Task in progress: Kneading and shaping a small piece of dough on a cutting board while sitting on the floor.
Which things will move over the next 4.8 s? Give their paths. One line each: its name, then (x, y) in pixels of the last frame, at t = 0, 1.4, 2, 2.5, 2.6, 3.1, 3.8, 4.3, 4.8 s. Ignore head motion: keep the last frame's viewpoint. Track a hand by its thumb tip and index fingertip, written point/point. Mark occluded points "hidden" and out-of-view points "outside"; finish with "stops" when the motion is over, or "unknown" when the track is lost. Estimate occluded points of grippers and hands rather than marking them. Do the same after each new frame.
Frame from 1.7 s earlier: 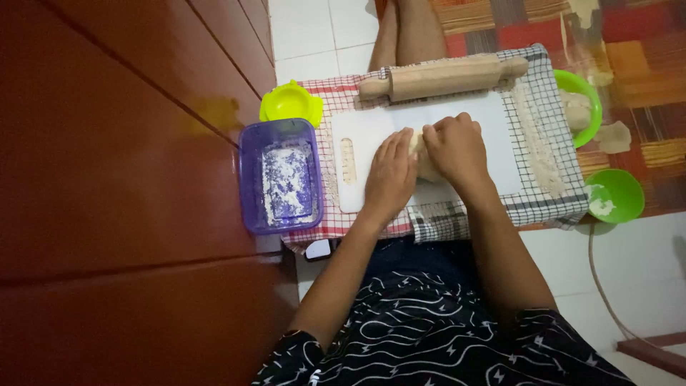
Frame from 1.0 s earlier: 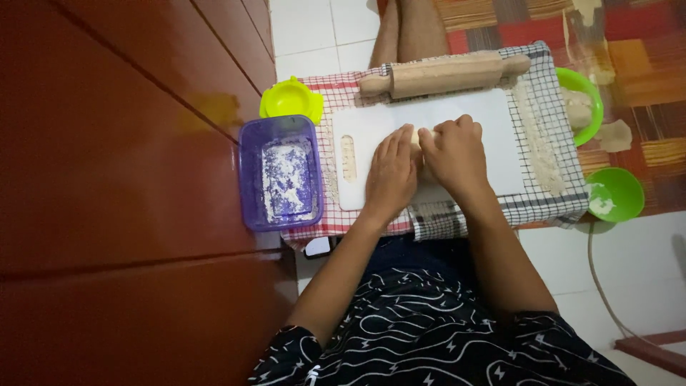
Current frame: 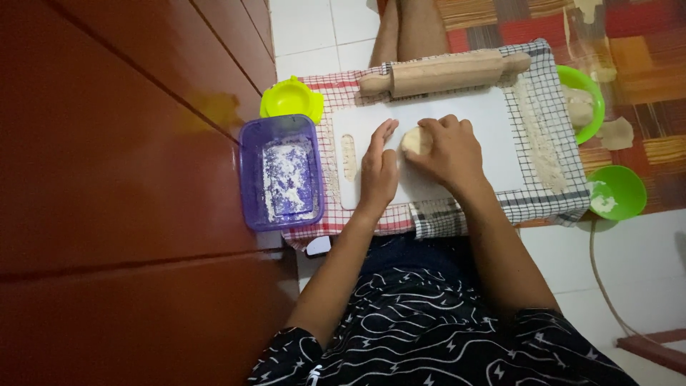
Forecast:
pale yellow lump of dough: (418, 144) (422, 139) (427, 139) (431, 139) (432, 137) (439, 136) (453, 138) (463, 142) (457, 137)
right hand: (409, 155)/(423, 126) (420, 149)/(432, 129) (425, 158)/(436, 122) (415, 159)/(441, 126) (427, 152)/(442, 124) (418, 159)/(444, 122) (425, 155)/(459, 125) (461, 146)/(482, 125) (432, 153)/(467, 106)

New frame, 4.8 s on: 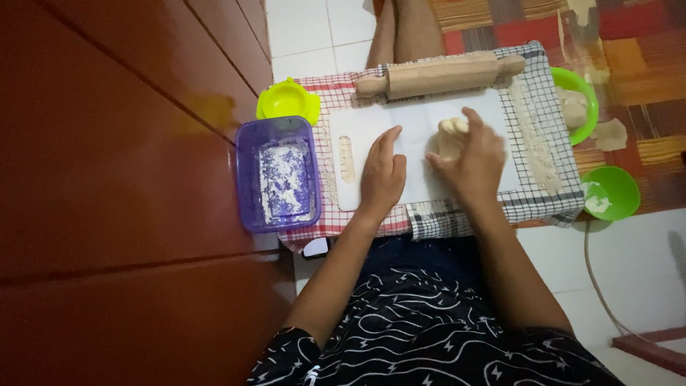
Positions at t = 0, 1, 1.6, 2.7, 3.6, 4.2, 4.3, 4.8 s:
pale yellow lump of dough: (454, 138) (464, 158) (470, 156) (461, 156) (450, 161) (457, 163) (455, 158) (447, 155)
left hand: (396, 159)/(401, 127) (388, 175)/(398, 141) (394, 166)/(403, 138) (394, 171)/(403, 144) (395, 170)/(403, 146) (475, 181)/(474, 147) (475, 174)/(473, 146) (470, 180)/(455, 137)
right hand: (430, 155)/(465, 108) (463, 163)/(473, 131) (471, 163)/(486, 133) (462, 156)/(463, 133) (472, 125)/(478, 111) (512, 122)/(509, 115) (513, 123)/(509, 117) (495, 126)/(490, 122)

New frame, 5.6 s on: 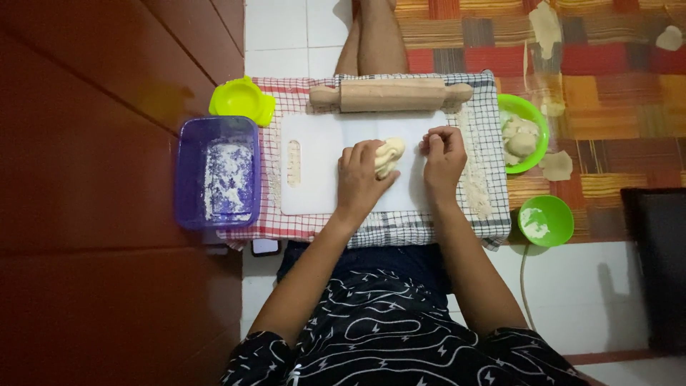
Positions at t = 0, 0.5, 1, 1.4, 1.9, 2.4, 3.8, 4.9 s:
left hand: (398, 175)/(382, 143) (400, 190)/(377, 139) (395, 187)/(377, 135) (394, 188)/(377, 134) (388, 185)/(375, 135) (389, 191)/(379, 136) (370, 147)/(364, 138) (368, 149)/(365, 139)
right hand: (435, 137)/(429, 133) (435, 138)/(428, 133) (434, 139)/(428, 134) (434, 137)/(428, 134) (433, 139)/(427, 135) (433, 138)/(426, 134) (378, 179)/(371, 134) (364, 198)/(370, 126)

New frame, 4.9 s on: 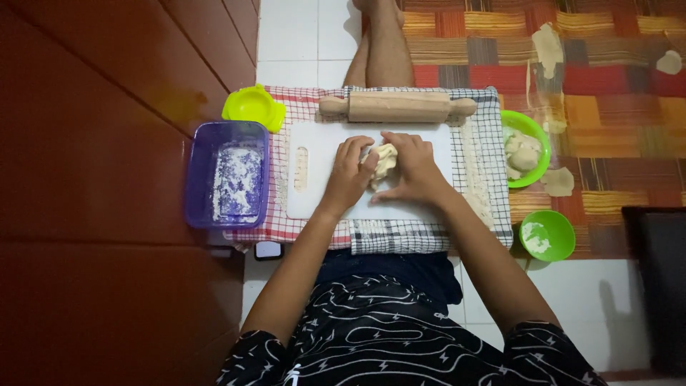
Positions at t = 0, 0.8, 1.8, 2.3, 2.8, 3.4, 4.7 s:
pale yellow lump of dough: (383, 163) (383, 159) (378, 155) (380, 156) (380, 167) (419, 140) (360, 155)
left hand: (378, 155)/(375, 145) (375, 155)/(373, 147) (386, 169)/(367, 134) (360, 152)/(372, 140) (351, 142)/(364, 134) (352, 143)/(366, 139) (369, 160)/(352, 128)
right hand: (372, 203)/(379, 132) (377, 186)/(390, 129) (377, 178)/(385, 132) (376, 181)/(386, 126) (371, 187)/(373, 154) (418, 139)/(433, 115) (375, 165)/(370, 127)

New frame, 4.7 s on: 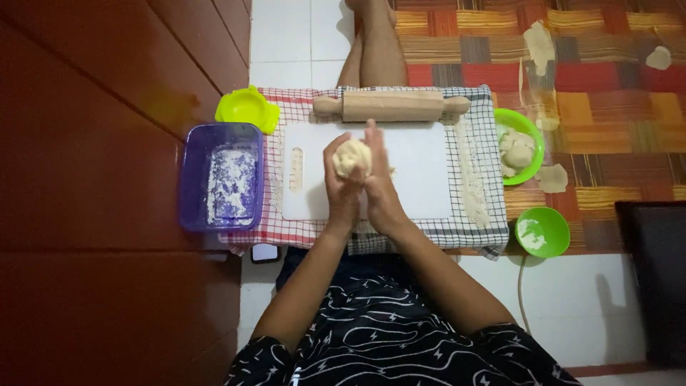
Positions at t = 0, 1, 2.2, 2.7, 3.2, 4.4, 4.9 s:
pale yellow lump of dough: (353, 160) (386, 159) (396, 170) (381, 155) (366, 152) (333, 150) (340, 149)
left hand: (362, 165)/(344, 132) (402, 162)/(396, 143) (404, 181)/(409, 162) (395, 158)/(391, 141) (369, 137)/(365, 124) (311, 130)/(321, 120) (322, 129)/(333, 118)
right hand: (368, 170)/(363, 131) (442, 132)/(436, 133) (433, 138)/(432, 132) (433, 136)/(432, 131) (432, 136)/(432, 132) (374, 162)/(376, 157) (377, 158)/(378, 156)

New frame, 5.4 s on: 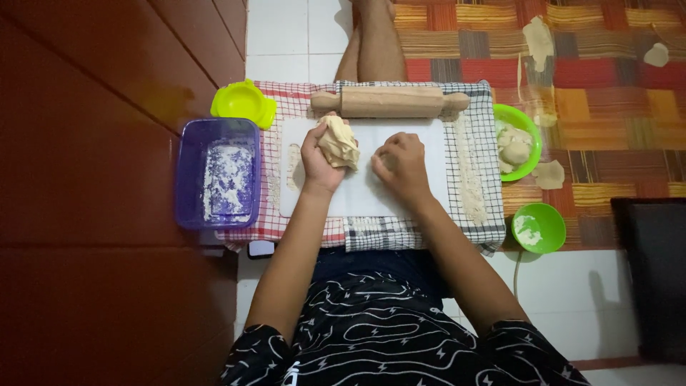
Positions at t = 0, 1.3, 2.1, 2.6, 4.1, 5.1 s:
left hand: (321, 122)/(333, 110) (354, 133)/(345, 118) (354, 135)/(346, 120) (362, 138)/(354, 119) stops
right hand: (373, 156)/(377, 156) (397, 164)/(390, 151) (387, 173)/(392, 175) (358, 166)/(359, 141) (380, 192)/(382, 192) (364, 162)/(357, 142)

